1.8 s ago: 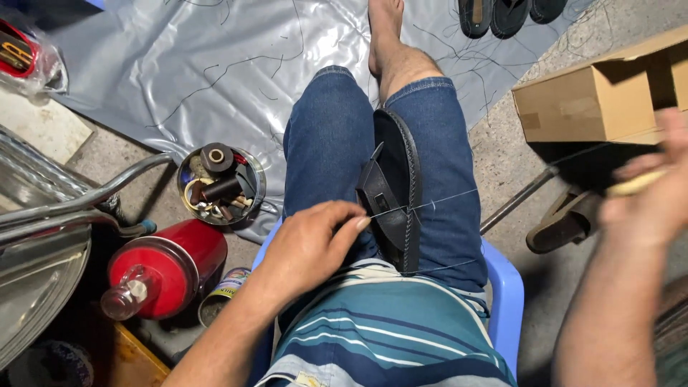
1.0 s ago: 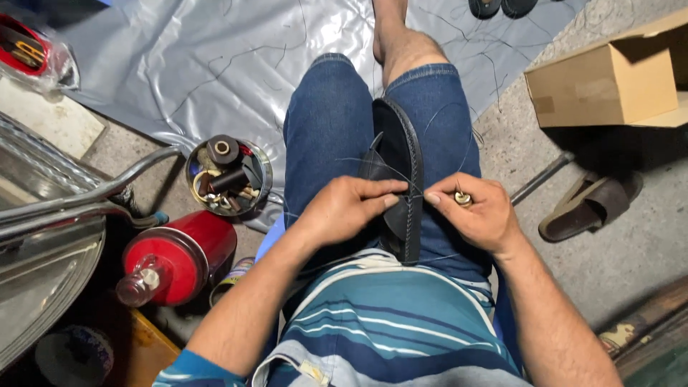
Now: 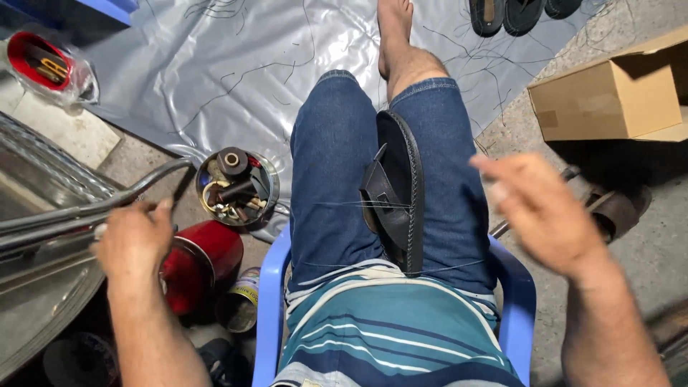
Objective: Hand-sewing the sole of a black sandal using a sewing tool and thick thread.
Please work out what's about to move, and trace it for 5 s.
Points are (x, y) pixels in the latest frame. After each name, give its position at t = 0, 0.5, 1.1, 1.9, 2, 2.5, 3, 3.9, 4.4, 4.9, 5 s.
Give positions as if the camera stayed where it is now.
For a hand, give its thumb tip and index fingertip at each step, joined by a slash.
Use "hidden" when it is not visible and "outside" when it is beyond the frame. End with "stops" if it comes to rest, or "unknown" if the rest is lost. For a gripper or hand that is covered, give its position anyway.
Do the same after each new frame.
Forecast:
wooden-handled sewing awl: hidden hidden hidden hidden hidden (411, 203) (419, 206) (434, 213) (469, 217) (469, 215) (471, 208)
thick sewing thread: (360, 204) (306, 214) (306, 214) (301, 214) (385, 216) (398, 209) (441, 202) (390, 214) (402, 208) (417, 210) (417, 202)
left hand: (167, 192)/(160, 202) (406, 219)/(402, 208) (411, 214)/(412, 204) (392, 223)/(392, 219) (375, 231)/(368, 232) (386, 204)/(381, 192) (402, 206)/(403, 196) (376, 216)/(380, 198) (355, 238)/(359, 234) (414, 236)/(396, 194) (406, 219)/(401, 193)
right hand: (495, 194)/(477, 159) (452, 220)/(421, 198) (457, 215)/(424, 196) (432, 222)/(417, 205) (435, 222)/(417, 202) (431, 220)/(416, 201) (513, 232)/(478, 198) (422, 208)/(411, 208) (451, 203)/(452, 179) (435, 210)/(429, 203) (435, 210)/(430, 201)

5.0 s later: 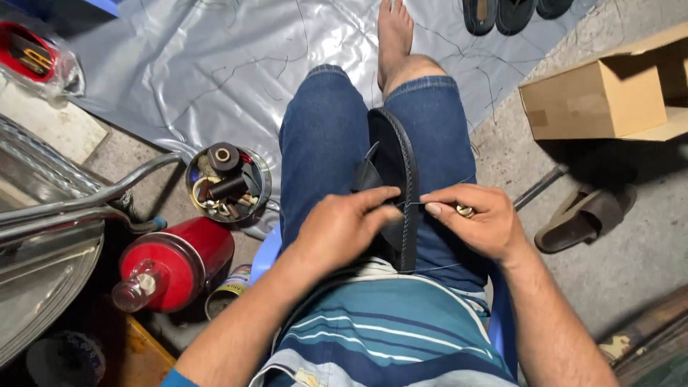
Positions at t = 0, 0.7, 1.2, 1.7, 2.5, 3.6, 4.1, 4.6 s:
black sandal: (391, 189) (382, 196) (382, 196) (385, 201) (377, 199) (388, 190) (388, 184) (392, 184)
wooden-handled sewing awl: (464, 210) (458, 216) (447, 221) (457, 226) hidden (411, 201) (404, 196) (407, 196)
thick sewing thread: (411, 203) (381, 205) (399, 220) (406, 217) (345, 193) (298, 210) (391, 205) (399, 202)
left hand: (400, 221)/(395, 194) (330, 205)/(316, 157) (322, 289)/(359, 308) (389, 220)/(390, 198) (167, 181)/(172, 174) (402, 212)/(403, 204) (382, 217)/(382, 211) (384, 201)/(394, 188)
right hand: (429, 211)/(424, 203) (425, 214)/(421, 206) (415, 214)/(411, 206) (421, 213)/(414, 207) (459, 226)/(431, 196) (443, 209)/(416, 196) (427, 218)/(412, 198) (432, 215)/(414, 197)

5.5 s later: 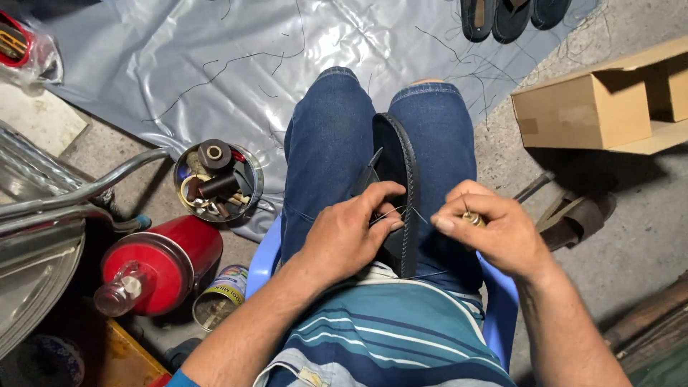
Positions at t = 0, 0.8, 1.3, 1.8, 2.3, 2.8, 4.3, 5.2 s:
wooden-handled sewing awl: (471, 217) (660, 166) (466, 210) (471, 211) (469, 243) hidden (415, 203) (459, 217)
thick sewing thread: (415, 213) (421, 211) (416, 206) (414, 206) (435, 186) (365, 196) (316, 179) (316, 190)
left hand: (398, 227)/(402, 190) (360, 229)/(361, 229) (342, 268)/(364, 280) (403, 224)/(394, 187) (408, 241)/(416, 212) (284, 196)/(298, 166) (394, 215)/(394, 212) (411, 219)/(416, 200)
right hand: (445, 217)/(443, 215) (631, 137)/(631, 148) (433, 210)/(430, 205) (433, 208)/(429, 200) (436, 242)/(425, 227) (458, 229)/(431, 207) (441, 222)/(425, 208) (454, 232)/(432, 208)

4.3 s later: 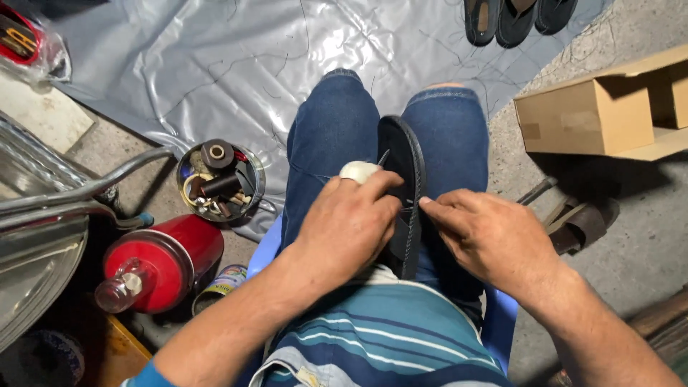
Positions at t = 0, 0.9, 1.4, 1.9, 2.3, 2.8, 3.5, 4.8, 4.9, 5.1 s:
black sandal: (401, 196) (398, 194) (397, 199) (397, 190) (397, 190) (430, 176) (409, 183) (399, 183) stops
wooden-handled sewing awl: (413, 202) (456, 217) (484, 226) (475, 196) (503, 189) (497, 183) (484, 188) hidden hidden hidden
thick sewing thread: (314, 176) (313, 187) (429, 220) (408, 189) (425, 190) (462, 179) (436, 185) (311, 164) stops
left hand: (391, 214)/(391, 211) (408, 217)/(413, 199) (404, 228)/(412, 197) (378, 208)/(379, 193) (377, 222)/(370, 223) (479, 214)/(436, 155) (417, 182)/(426, 173) (407, 199)/(407, 194) (409, 200)/(408, 196) (413, 196)/(412, 192)
right hand: (438, 221)/(422, 207) (451, 232)/(429, 208) (453, 227)/(447, 225) (452, 192)/(451, 181) (475, 170)/(487, 140) (465, 180)/(458, 178) (453, 185)/(446, 184) (452, 205)/(427, 189) (450, 207)/(426, 191) (444, 202)/(425, 187)

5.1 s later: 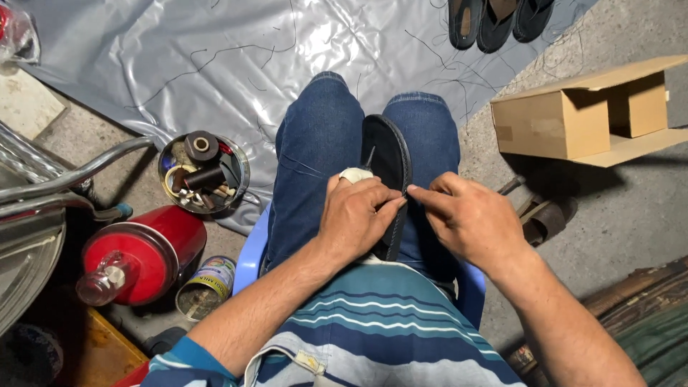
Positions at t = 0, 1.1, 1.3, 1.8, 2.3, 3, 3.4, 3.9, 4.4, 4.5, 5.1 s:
black sandal: (387, 185) (387, 189) (387, 191) (389, 197) (389, 196) (385, 195) (385, 195) (387, 201) stops
wooden-handled sewing awl: hidden (400, 191) (418, 196) (464, 208) (437, 217) (636, 183) (441, 205) (445, 212) (458, 214) hidden hidden
thick sewing thread: (304, 170) (303, 175) (306, 179) (417, 208) (388, 208) (410, 197) (412, 206) (403, 207) (414, 214) (365, 177) (303, 168)
left hand: (400, 202)/(399, 198) (387, 194)/(388, 174) (391, 201)/(401, 183) (395, 211)/(396, 185) (381, 226)/(392, 184) (362, 206)/(354, 198) (377, 264)/(381, 269) (399, 223)/(385, 192) (395, 224)/(401, 199) (328, 181)/(327, 184) (396, 214)/(397, 198)
right hand: (428, 209)/(411, 195) (419, 208)/(410, 198) (421, 211)/(409, 196) (435, 207)/(431, 204) (413, 219)/(402, 205) (655, 153)/(659, 153) (416, 203)/(414, 199) (417, 205)/(414, 203) (431, 213)/(425, 205) (457, 204)/(441, 179) (437, 210)/(417, 198)

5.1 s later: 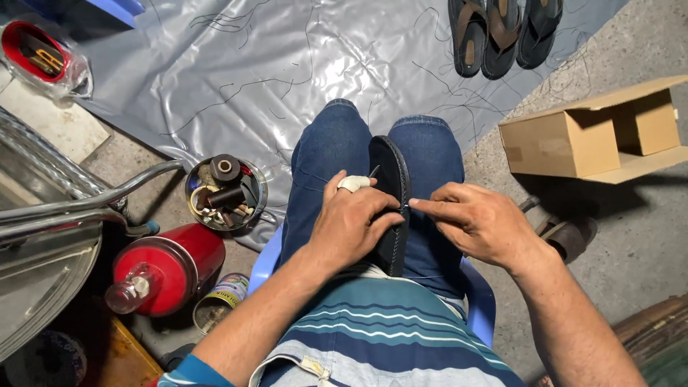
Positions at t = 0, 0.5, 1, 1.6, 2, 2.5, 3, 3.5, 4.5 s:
wooden-handled sewing awl: hidden hidden (402, 203) (401, 200) (424, 205) (455, 211) (616, 172) (455, 202) hidden
thick sewing thread: (312, 177) (315, 185) (310, 180) (313, 184) (428, 200) (397, 205) (418, 197) (417, 196) (351, 167)
left hand: (397, 219)/(398, 205) (399, 215)/(401, 209) (385, 215)/(388, 210) (385, 205)/(395, 182) (394, 197)/(406, 184) (381, 217)/(395, 177) (369, 209)/(374, 206) (364, 242)/(376, 255) (313, 164)/(320, 161)
right hand: (435, 216)/(416, 204) (429, 219)/(412, 206) (421, 218)/(409, 206) (418, 215)/(410, 203) (474, 224)/(457, 197) (431, 213)/(422, 213) (633, 136)/(642, 146) (429, 197)/(425, 195) (467, 184)/(448, 168)

